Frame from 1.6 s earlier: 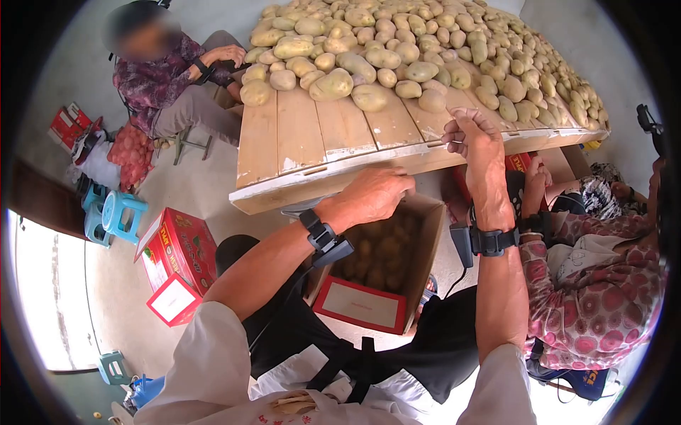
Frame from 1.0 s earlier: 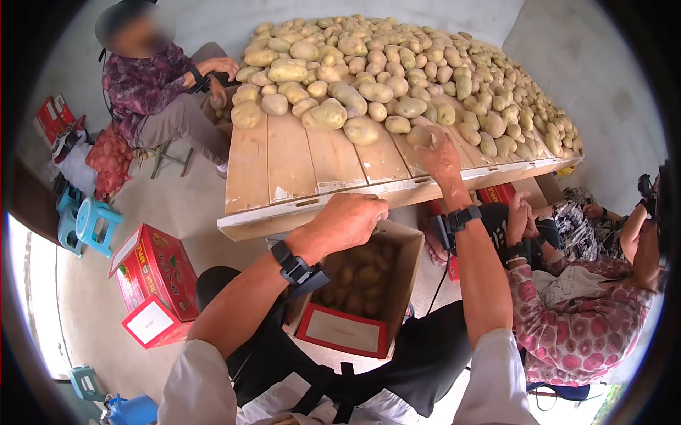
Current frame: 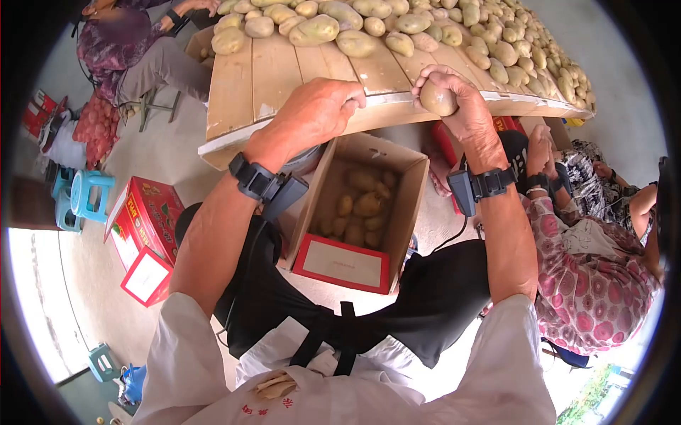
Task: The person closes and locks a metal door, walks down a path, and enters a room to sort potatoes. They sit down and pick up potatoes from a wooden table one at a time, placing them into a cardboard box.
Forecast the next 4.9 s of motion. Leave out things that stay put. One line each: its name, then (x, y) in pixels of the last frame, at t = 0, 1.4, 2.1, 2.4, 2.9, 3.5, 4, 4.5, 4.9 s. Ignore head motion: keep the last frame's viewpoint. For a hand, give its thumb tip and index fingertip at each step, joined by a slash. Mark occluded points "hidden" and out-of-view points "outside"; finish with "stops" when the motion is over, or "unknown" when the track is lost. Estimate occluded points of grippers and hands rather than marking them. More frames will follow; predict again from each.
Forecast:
small oblong yellow potato: (399, 44) (400, 40) (431, 58) (439, 89) (376, 171) hidden hidden hidden hidden
large yellow potato: (314, 30) (314, 30) (314, 30) (314, 30) (314, 30) (314, 30) (321, 31) (303, 32) (321, 69)
left hand: (353, 105)/(356, 103) (337, 100)/(335, 103) (337, 99)/(336, 101) (325, 80)/(320, 80) (319, 79)/(311, 75) (306, 67)/(302, 68) (313, 43)/(309, 15) (311, 3)/(313, 6) (309, 31)/(352, 46)
right hand: (437, 74)/(423, 73) (396, 50)/(404, 32) (440, 33)/(423, 35) (428, 70)/(420, 67) (362, 158)/(360, 155) (466, 87)/(452, 78) (492, 100)/(480, 89) (485, 94)/(473, 84) (499, 99)/(483, 85)

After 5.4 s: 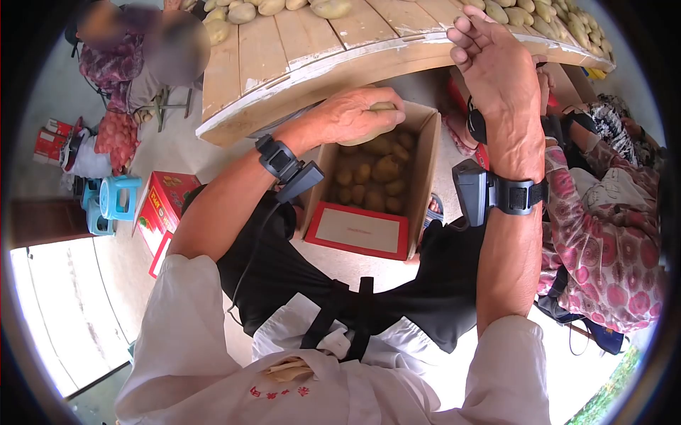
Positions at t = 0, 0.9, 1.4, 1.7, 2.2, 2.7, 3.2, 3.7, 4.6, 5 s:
oval yellow potato: (332, 6) (332, 6) (335, 14) (330, 21) (374, 121) hidden hidden hidden hidden hidden
left hand: (398, 118)/(395, 115) (329, 5)/outside (340, 24)/(336, 0) (345, 12)/(349, 7) (375, 140)/(379, 127) (362, 126)/(376, 106) (355, 89)/(364, 78) (333, 72)/(340, 61) (328, 76)/(329, 69) (316, 63)/(317, 61)
right hand: (487, 23)/(472, 17) (495, 21)/(480, 11) (483, 24)/(466, 14) (485, 22)/(468, 14) (482, 26)/(465, 16) (470, 22)/(456, 18) (472, 9)/(460, 2) (434, 1)/outside outside (374, 6)/outside

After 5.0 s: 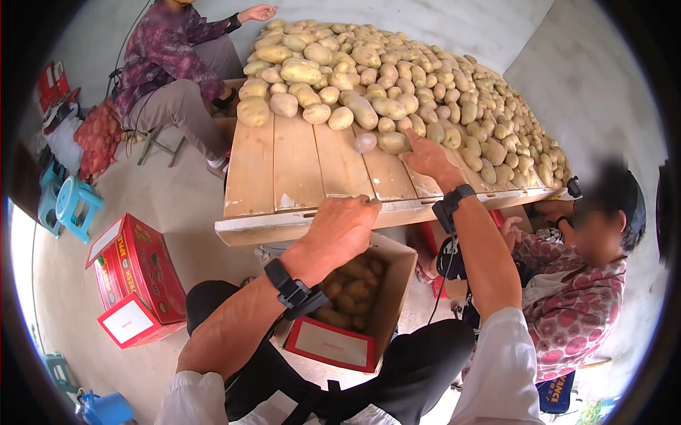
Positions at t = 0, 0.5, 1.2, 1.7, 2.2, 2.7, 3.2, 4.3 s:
oblong greenish-yellow potato: (393, 142) (367, 192) (353, 194) (334, 185) (365, 229) hidden hidden hidden
pinkish-brown potato: hidden hidden (425, 206) (402, 250) hidden hidden hidden hidden
small greyish-purple potato: (365, 142) (365, 142) (365, 142) (365, 142) (365, 142) (365, 142) (363, 141) (369, 264)
left hand: (368, 219)/(368, 216) (381, 200)/(367, 188) (371, 164)/(369, 166) (346, 144)/(340, 157) (393, 205)/(388, 211) (400, 223)/(402, 220) (365, 155)/(366, 145) (383, 279)/(393, 261)
right hand: (401, 156)/(405, 129) (373, 218)/(361, 191) (429, 181)/(418, 176) (399, 236)/(394, 227) (457, 211)/(446, 202) (453, 213)/(444, 205) (467, 209)/(461, 199) (492, 225)/(479, 213)

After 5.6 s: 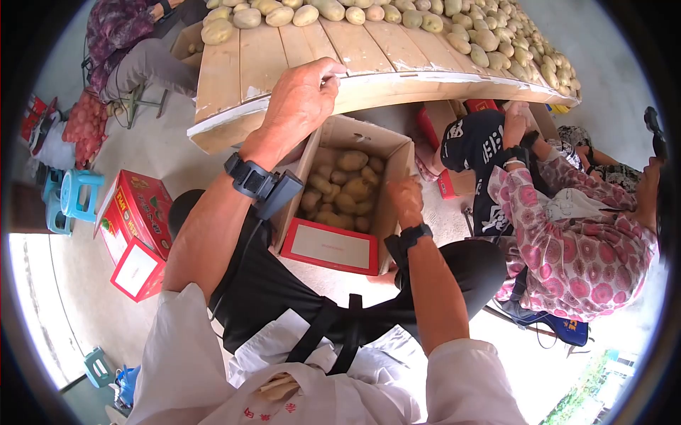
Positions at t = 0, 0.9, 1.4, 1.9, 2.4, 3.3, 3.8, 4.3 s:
open cardboard box with red flap: (344, 193) (345, 192) (349, 173) (353, 170) stops
small folding stool: hidden hidden hidden hidden hidden hidden (328, 318) (322, 292)
left hand: (336, 81)/(339, 74) (294, 202)/(289, 204) (301, 176)/(294, 178) (309, 171)/(299, 170) (301, 182)/(294, 171) (349, 175)/(346, 154) (350, 188)/(352, 163) (301, 204)/(318, 188)
right hand: (394, 183)/(415, 178) (389, 214)/(393, 211) (397, 190)/(400, 186) (405, 143)/(415, 135) (426, 183)/(411, 173) (423, 339)/(414, 340) (512, 118)/(510, 109) (529, 125)/(528, 111)

